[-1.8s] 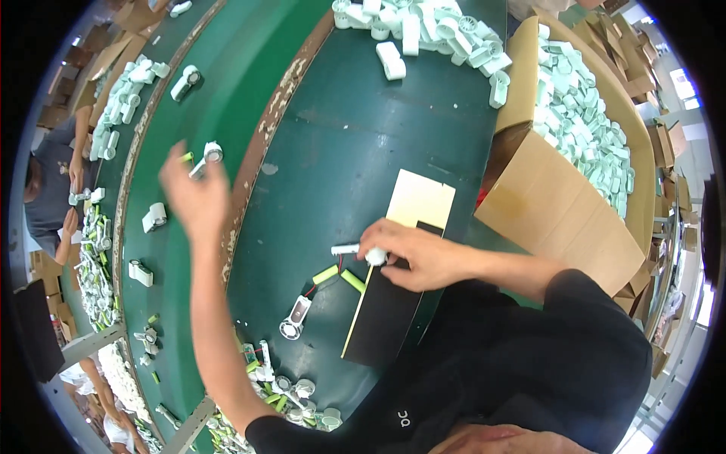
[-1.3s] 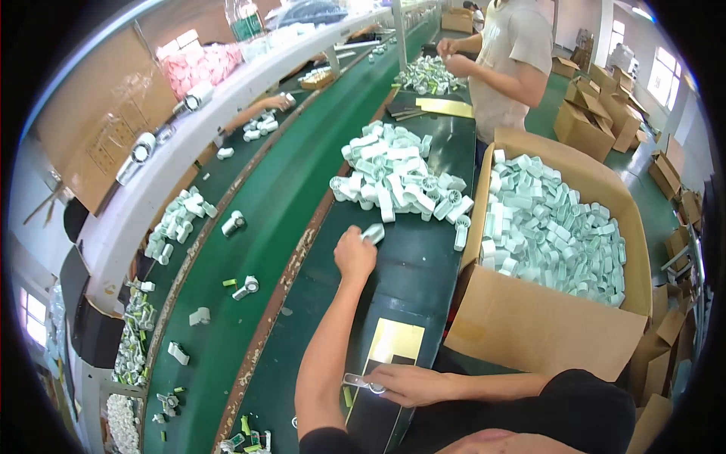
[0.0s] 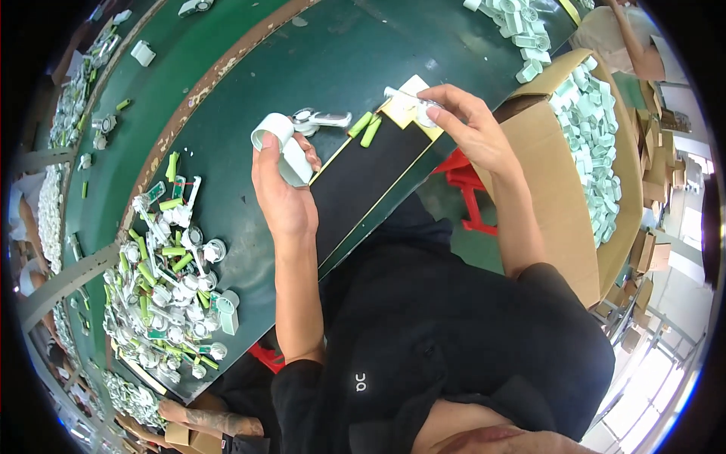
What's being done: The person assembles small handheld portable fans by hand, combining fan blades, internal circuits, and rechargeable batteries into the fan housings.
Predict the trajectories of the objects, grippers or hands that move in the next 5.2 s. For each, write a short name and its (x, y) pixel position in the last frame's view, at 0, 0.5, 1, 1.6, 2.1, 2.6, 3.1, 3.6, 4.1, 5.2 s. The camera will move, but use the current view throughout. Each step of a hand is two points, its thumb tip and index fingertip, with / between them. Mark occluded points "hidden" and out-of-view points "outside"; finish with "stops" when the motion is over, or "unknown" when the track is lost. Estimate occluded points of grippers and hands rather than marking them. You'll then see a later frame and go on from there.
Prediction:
mint fan housing: (284, 148) (326, 124) (349, 115) (320, 128) (316, 151) (319, 154) (307, 153) (314, 153) (333, 154) (360, 162)
fan motor assembly with green battery: (413, 103) (410, 103) (384, 84) (421, 67) (383, 134) (366, 102) (352, 126) (354, 116) (359, 142) (378, 153)
left hand: (263, 135)/(288, 120) (344, 135)/(323, 105) (343, 124)/(344, 101) (324, 134)/(324, 112) (293, 142)/(338, 118) (337, 167)/(319, 112) (322, 151)/(313, 117) (330, 164)/(325, 125) (330, 165)/(330, 138) (358, 181)/(337, 142)
right hand: (431, 110)/(420, 101) (431, 102)/(414, 98) (401, 86)/(384, 82) (442, 87)/(428, 61) (442, 141)/(386, 114) (413, 108)/(373, 89) (400, 137)/(362, 117) (401, 124)/(366, 100) (428, 134)/(420, 116) (418, 136)/(417, 122)

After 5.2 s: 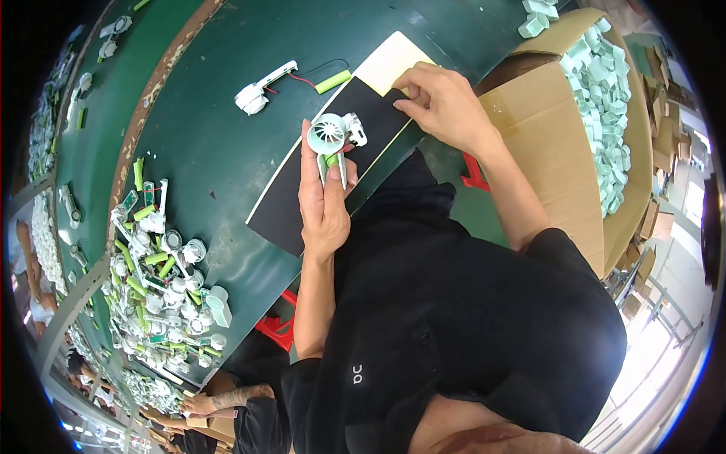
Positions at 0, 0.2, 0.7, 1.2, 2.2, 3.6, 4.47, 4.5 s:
mint fan housing: (329, 148) (335, 143) (329, 141) (330, 134) (320, 137) (302, 130) (309, 155) (309, 156)
fan motor assembly with green battery: (354, 129) (361, 127) (355, 123) (353, 111) hidden hidden (343, 147) (343, 148)
small black foam pad: (400, 94) (401, 96) (411, 94) (357, 179) (341, 167) (316, 152) hidden hidden
left hand: (333, 164)/(305, 121) (339, 157)/(314, 116) (333, 156)/(306, 116) (340, 174)/(296, 121) (348, 177)/(292, 125) (318, 157)/(263, 120) (313, 160)/(312, 128) (311, 160)/(313, 129)
right hand: (402, 103)/(401, 86) (403, 102)/(403, 87) (413, 96)/(416, 89) (371, 177)/(377, 168) (356, 150)/(361, 145) (319, 148)/(320, 128) (336, 193)/(294, 116) (335, 194)/(292, 117)

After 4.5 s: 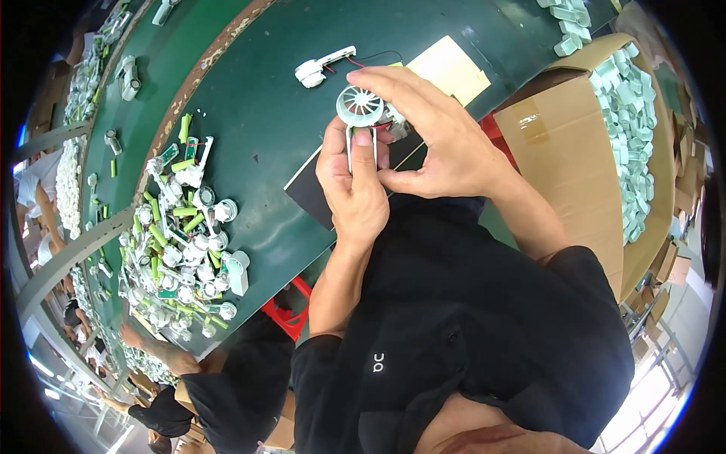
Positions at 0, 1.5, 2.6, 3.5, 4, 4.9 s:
mint fan housing: (361, 123) (338, 119) (337, 125) (364, 130) (389, 143) (332, 130)
fan motor assembly with green battery: (392, 120) (388, 105) (364, 105) (384, 122) (364, 125) (327, 132)
left hand: (362, 128)/(367, 104) (343, 152)/(321, 102) (356, 129)/(332, 96) (376, 146)/(349, 100) (413, 162)/(380, 126) (339, 154)/(360, 113)
right hand: (379, 163)/(355, 80) (405, 90)/(374, 68) (368, 115)/(366, 85) (372, 115)/(358, 82) (378, 57)/(376, 92) (443, 63)/(418, 88)

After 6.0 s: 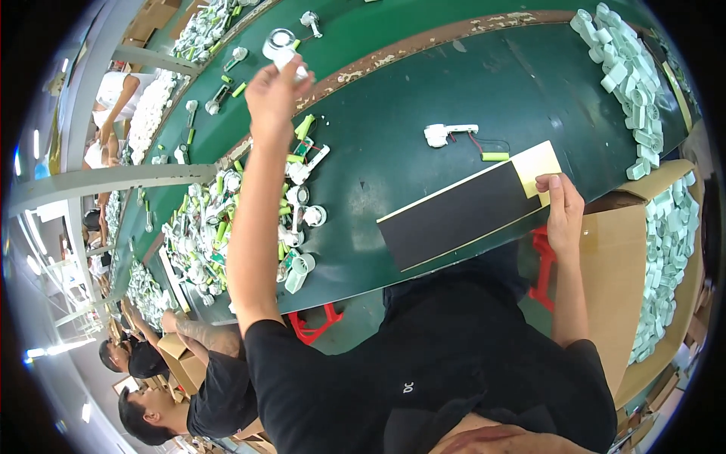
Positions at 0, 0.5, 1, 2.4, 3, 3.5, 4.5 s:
mint fan housing: (287, 56) (264, 15) outside outside hidden hidden hidden
fan motor assembly with green battery: (280, 48) (258, 15) hidden hidden hidden hidden hidden
fan motor assembly with green battery: (447, 133) (447, 133) (477, 117) (480, 94) (502, 133) (495, 130) (521, 125)
mint fan housing: hidden hidden hidden (453, 64) (399, 146) (422, 175) (421, 161)
left hand: (294, 57)/(295, 62) (276, 18)/(248, 27) outside (438, 98)/(426, 60) (420, 165)/(413, 135) (442, 189)/(430, 170) (399, 158)/(432, 160)
right hand: (555, 175)/(540, 183) (502, 176)/(506, 165) (455, 136)/(454, 114) (477, 116)/(464, 88) (521, 127)/(517, 116) (508, 137)/(496, 112) (537, 124)/(523, 107)

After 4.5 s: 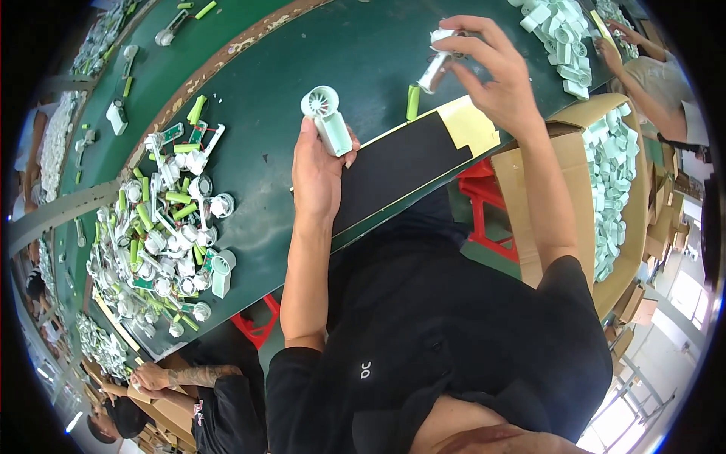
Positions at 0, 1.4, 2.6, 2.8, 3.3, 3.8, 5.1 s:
fan motor assembly with green battery: (438, 59) (404, 103) (403, 99) (390, 106) (393, 133) (390, 136) hidden
mint fan housing: (327, 118) (362, 134) (361, 139) (349, 144) (368, 148) (366, 151) (372, 140)
small black foam pad: hidden hidden hidden hidden (465, 150) (461, 153) (394, 171)
left hand: (302, 118)/(339, 115) (371, 153)/(337, 102) (370, 167)/(349, 108) (357, 170)/(331, 115) (375, 171)/(354, 122) (376, 177)/(346, 128) (382, 181)/(341, 124)
right hand: (456, 59)/(439, 41) (427, 99)/(400, 89) (413, 91)/(409, 83) (411, 108)/(400, 79) (464, 161)/(465, 145) (465, 158)/(467, 149) (418, 163)/(412, 159)

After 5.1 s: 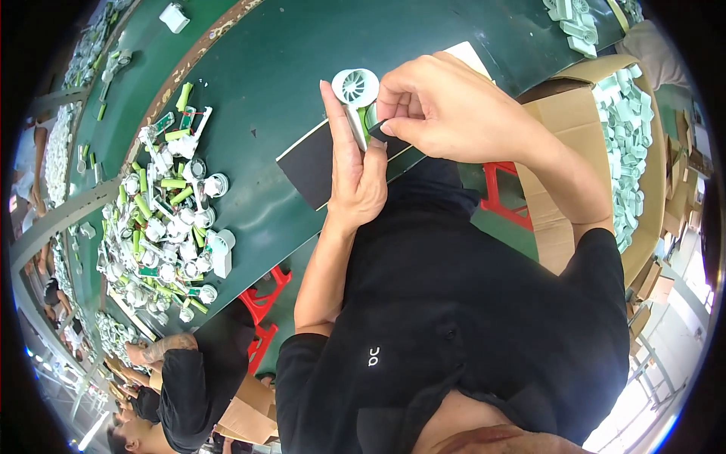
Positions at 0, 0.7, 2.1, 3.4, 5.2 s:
fan motor assembly with green battery: hidden hidden hidden (381, 119) (359, 91)
mint fan housing: (358, 102) (346, 97) (347, 97) (346, 112) (340, 107)
small black foam pad: (380, 131) (363, 125) hidden hidden hidden
left hand: (374, 144)/(324, 89) (371, 136)/(314, 89) (353, 131)/(319, 86) (350, 121)/(350, 95) (348, 119)/(329, 86)
right hand: (406, 119)/(400, 116) (375, 107)/(376, 108) (363, 112)/(365, 109) (404, 93)/(380, 100) (359, 108)/(357, 79)

